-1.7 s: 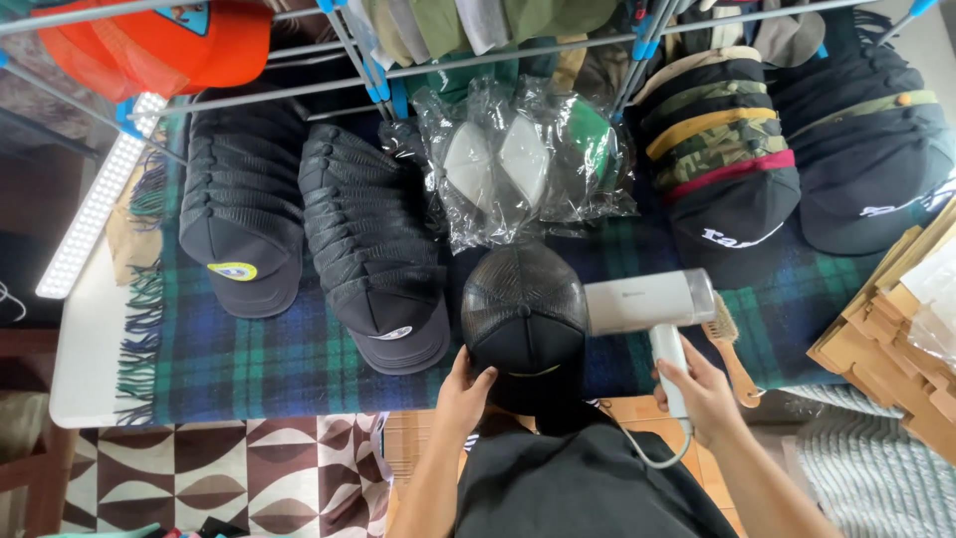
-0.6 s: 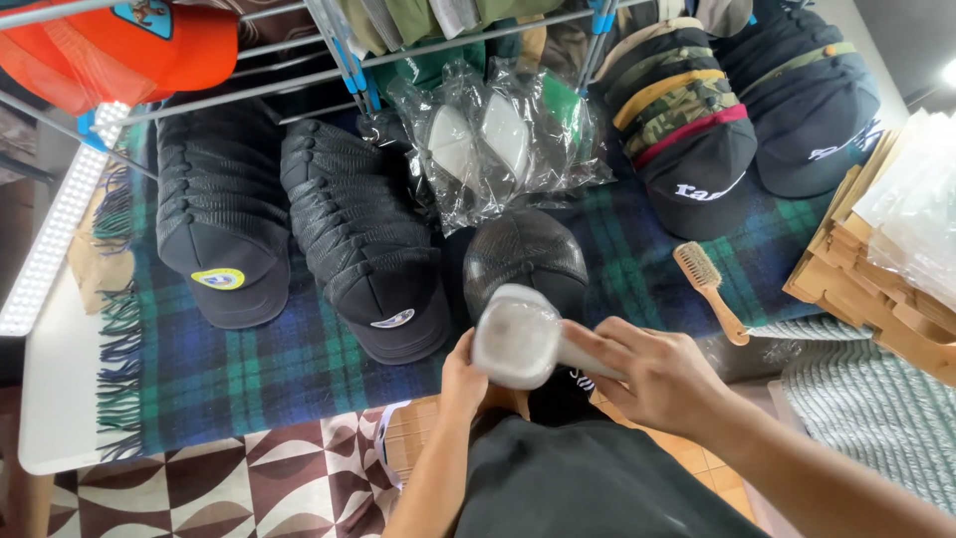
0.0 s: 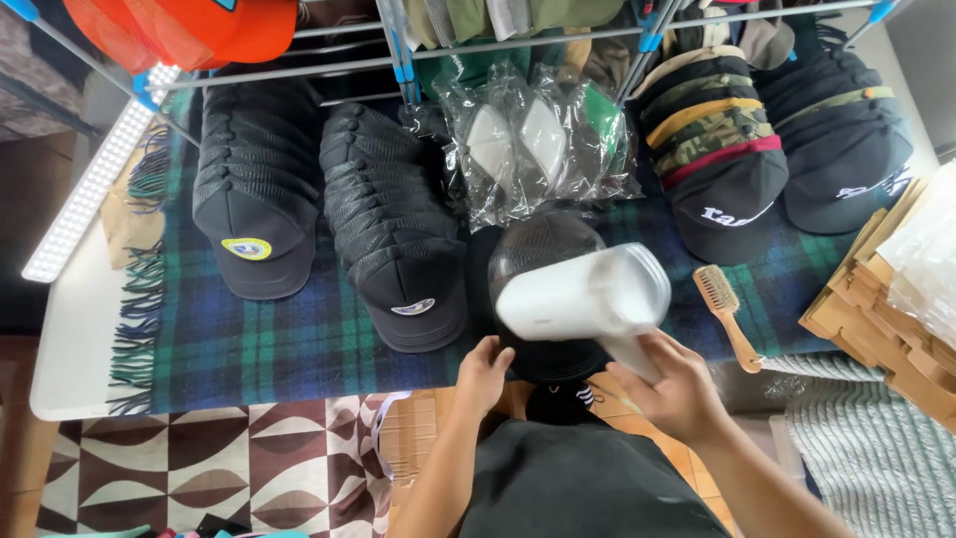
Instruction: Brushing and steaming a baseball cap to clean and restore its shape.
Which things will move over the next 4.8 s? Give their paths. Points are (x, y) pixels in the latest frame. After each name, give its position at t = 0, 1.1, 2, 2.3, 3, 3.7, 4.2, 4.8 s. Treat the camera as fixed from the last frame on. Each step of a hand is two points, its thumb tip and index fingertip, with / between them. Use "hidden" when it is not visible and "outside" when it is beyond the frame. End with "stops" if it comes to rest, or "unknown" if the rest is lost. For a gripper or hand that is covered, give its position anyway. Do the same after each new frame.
white handheld steamer: (589, 299) (656, 251) (662, 307) (641, 362) (640, 382) (636, 226) (640, 240) (640, 240)
black mesh cap with yellow-rimmed logo: (547, 254) (556, 284) (547, 284) (541, 288) (547, 286) (536, 302) (531, 309) (542, 301)
wooden brush: (726, 314) (726, 314) (726, 314) (726, 314) (726, 314) (726, 314) (726, 314) (702, 324)
left hand: (507, 350)/(506, 347) (584, 349)/(581, 363) (588, 343)/(590, 356) (563, 359)/(574, 374) (578, 363)/(580, 370) (576, 355)/(560, 346) (511, 365)/(503, 377) (508, 342)/(505, 341)
right hand: (607, 372)/(617, 325) (679, 295)/(676, 272) (663, 359)/(667, 334) (625, 415)/(631, 390) (617, 430)/(645, 414) (655, 271)/(652, 251) (687, 294)/(677, 289) (709, 370)/(719, 337)

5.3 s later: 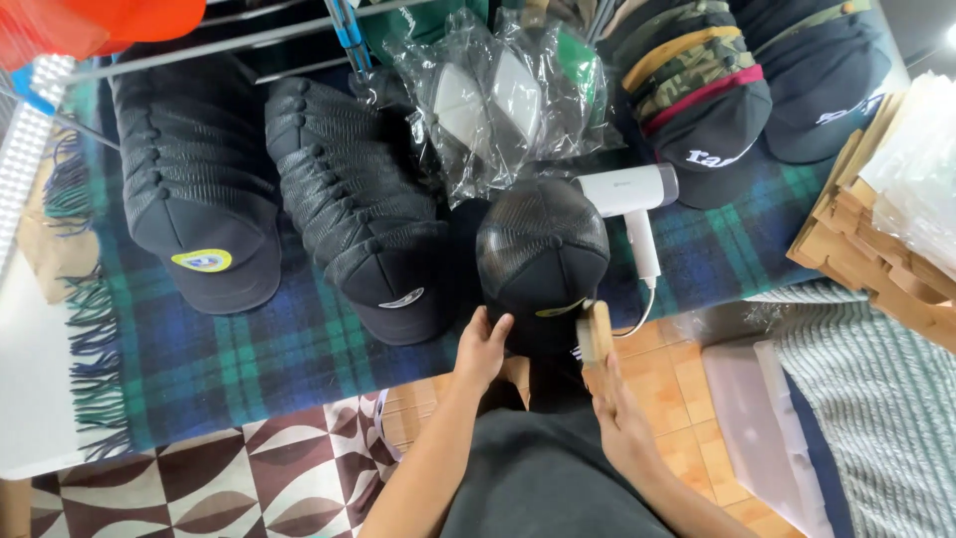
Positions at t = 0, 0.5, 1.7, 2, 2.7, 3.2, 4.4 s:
black mesh cap with yellow-rimmed logo: (541, 262) (547, 262) (536, 268) (537, 271) (541, 264) (539, 266) (618, 281)
wooden brush: (597, 338) (571, 372) (587, 203) (521, 229) (493, 182) (703, 272) (705, 239)
left hand: (503, 318)/(502, 318) (501, 318)/(511, 315) (522, 322)/(512, 309) (520, 322)/(503, 311) (519, 330)/(498, 320) (506, 317)/(480, 294) (562, 315)/(544, 306)
right hand: (604, 403)/(616, 351) (599, 419)/(587, 381) (629, 237)/(620, 205) (582, 229)/(544, 218) (515, 160)/(498, 168) (702, 289)/(689, 296) (686, 256)/(685, 204)

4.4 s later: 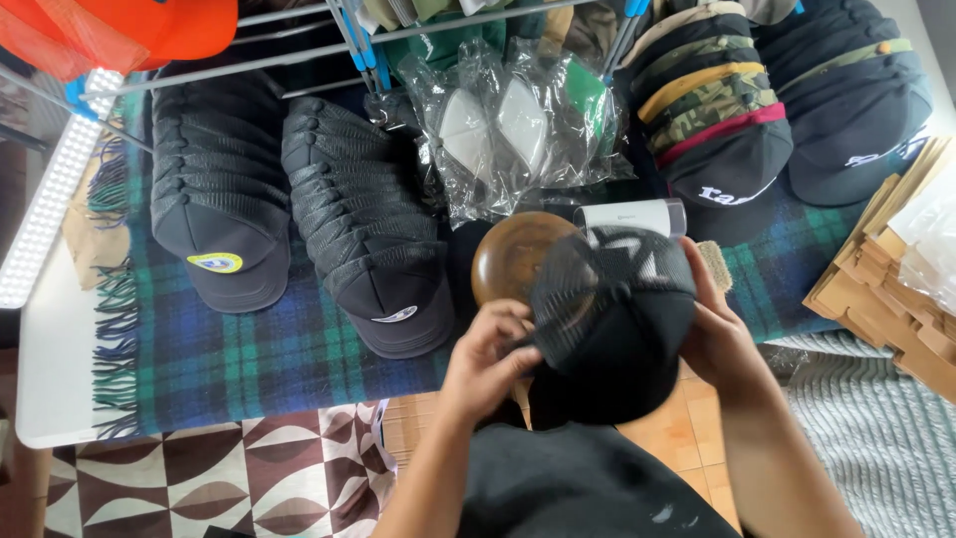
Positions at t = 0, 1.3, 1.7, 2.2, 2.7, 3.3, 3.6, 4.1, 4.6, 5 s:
black mesh cap with yellow-rimmed logo: (611, 320) (546, 326) (555, 346) (620, 270) (509, 238) (207, 273) (220, 278) stops
black mesh cap with white-rimmed logo: (391, 303) (391, 303) (391, 303) (391, 303) (391, 303) (391, 303) (391, 303) (391, 303) (395, 316) (501, 358)
left hand: (541, 353)/(525, 342) (474, 316)/(491, 336) (477, 332)/(489, 360) (534, 252)/(567, 253) (452, 302)/(447, 284) (183, 327)/(178, 321) (195, 313)/(187, 311) (338, 342)/(335, 326) (367, 347)/(351, 334) (425, 282)/(437, 257)
right hand: (683, 301)/(688, 247) (606, 283)/(598, 288) (611, 306)/(607, 298) (671, 237)/(649, 239) (582, 226)/(567, 213) (271, 294)/(292, 256) (254, 310)/(283, 280) (362, 280)/(346, 286) (437, 342)/(463, 300) (550, 388)/(541, 366)

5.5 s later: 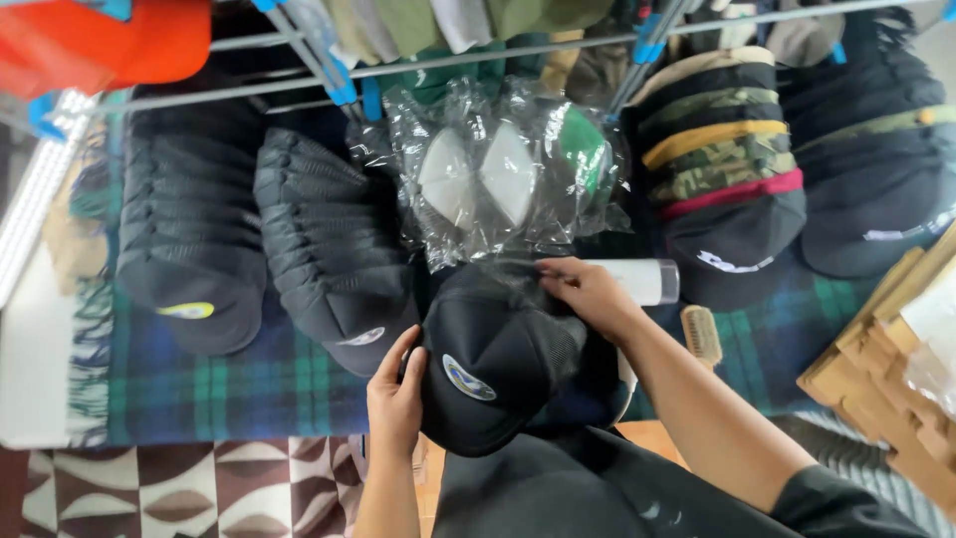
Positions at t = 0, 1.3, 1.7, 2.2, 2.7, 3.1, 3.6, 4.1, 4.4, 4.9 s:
wooden brush: (701, 338) (701, 338) (701, 338) (707, 348) (535, 330) (421, 407) (448, 274) (602, 359) (629, 430) (564, 381)
black mesh cap with white-rimmed logo: (497, 356) (505, 350) (510, 353) (508, 359) (518, 348) (524, 302) (531, 337) (520, 344) (508, 354) (508, 354)
left hand: (420, 352)/(417, 330) (460, 325)/(461, 294) (477, 351)/(444, 304) (459, 390)/(439, 342) (485, 403)/(441, 353) (512, 403)/(472, 370) (495, 406)/(475, 387) (491, 415)/(474, 421) (448, 397)/(454, 378) (500, 403)/(523, 373)
right hand: (543, 283)/(537, 267) (547, 332)/(555, 295) (566, 346)/(573, 306) (697, 388)/(738, 368) (589, 337)/(574, 331) (438, 380)/(448, 378) (472, 248)/(477, 249) (623, 396)/(619, 371) (631, 440)/(602, 455) (560, 407)/(583, 378)

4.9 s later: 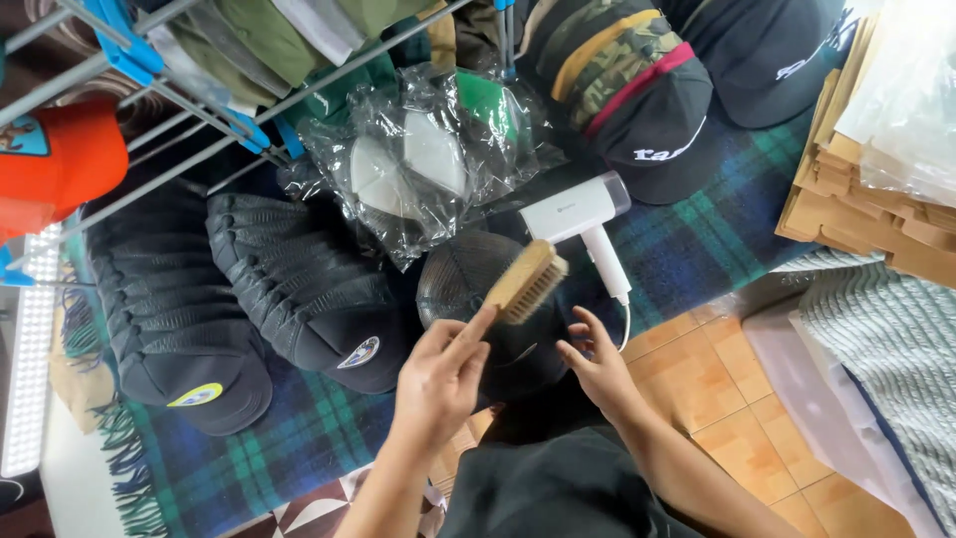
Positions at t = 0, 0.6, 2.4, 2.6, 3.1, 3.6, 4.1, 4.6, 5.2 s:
wooden brush: (515, 291) (494, 253) (428, 342) stops
black mesh cap with white-rimmed logo: (485, 306) (504, 316) (521, 336) stops
open cardboard box: hidden hidden hidden hidden hidden hidden hidden (486, 350) (539, 322)
left hand: (483, 347)/(489, 308) (458, 291)/(454, 283) (449, 349)/(440, 336) (442, 361)/(429, 348) (469, 359)/(459, 352) (481, 322)/(472, 316) (539, 273)/(537, 266) (536, 366)/(535, 361) (546, 398)/(539, 382)
right hand: (561, 344)/(574, 311) (549, 341)/(552, 318) (540, 345)/(556, 324) (533, 339)/(546, 318) (534, 317)/(544, 303) (537, 285)/(545, 269) (571, 265)/(573, 254) (546, 354)/(540, 349) (563, 391)/(557, 380)

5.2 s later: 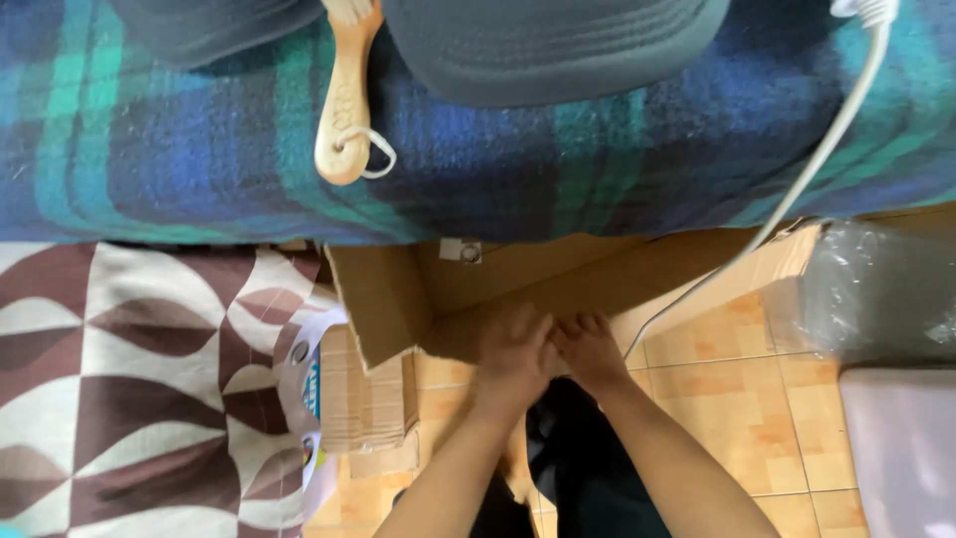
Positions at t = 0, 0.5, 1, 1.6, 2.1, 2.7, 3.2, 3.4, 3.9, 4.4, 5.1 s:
black mesh cap with white-rimmed logo: (553, 42) (553, 42) (553, 42) (553, 42) (553, 42) (553, 42) (553, 42) (553, 42) (553, 42) outside outside
open cardboard box: (553, 291) (586, 271) (616, 279) (616, 279) (616, 279) (604, 282) hidden hidden hidden hidden hidden
flat creased cardboard package: (366, 396) (366, 396) (373, 371) (372, 359) (376, 372) (355, 359) (355, 359) (355, 359) (355, 359) hidden hidden
left hand: (536, 350)/(534, 325) (496, 319)/(474, 282) (361, 421)/(340, 436) (378, 433)/(366, 452) (374, 459)/(353, 459) (428, 256)/(416, 276) (425, 207)/(416, 214) (438, 264)/(437, 264) outside outside unknown
right hand: (562, 360)/(559, 342) (566, 325)/(565, 319) (443, 350)/(435, 352) (422, 403)/(443, 385) (430, 424)/(434, 416) (531, 279)/(546, 289) (485, 249)/(505, 227) (491, 255)/(506, 233) outside outside outside

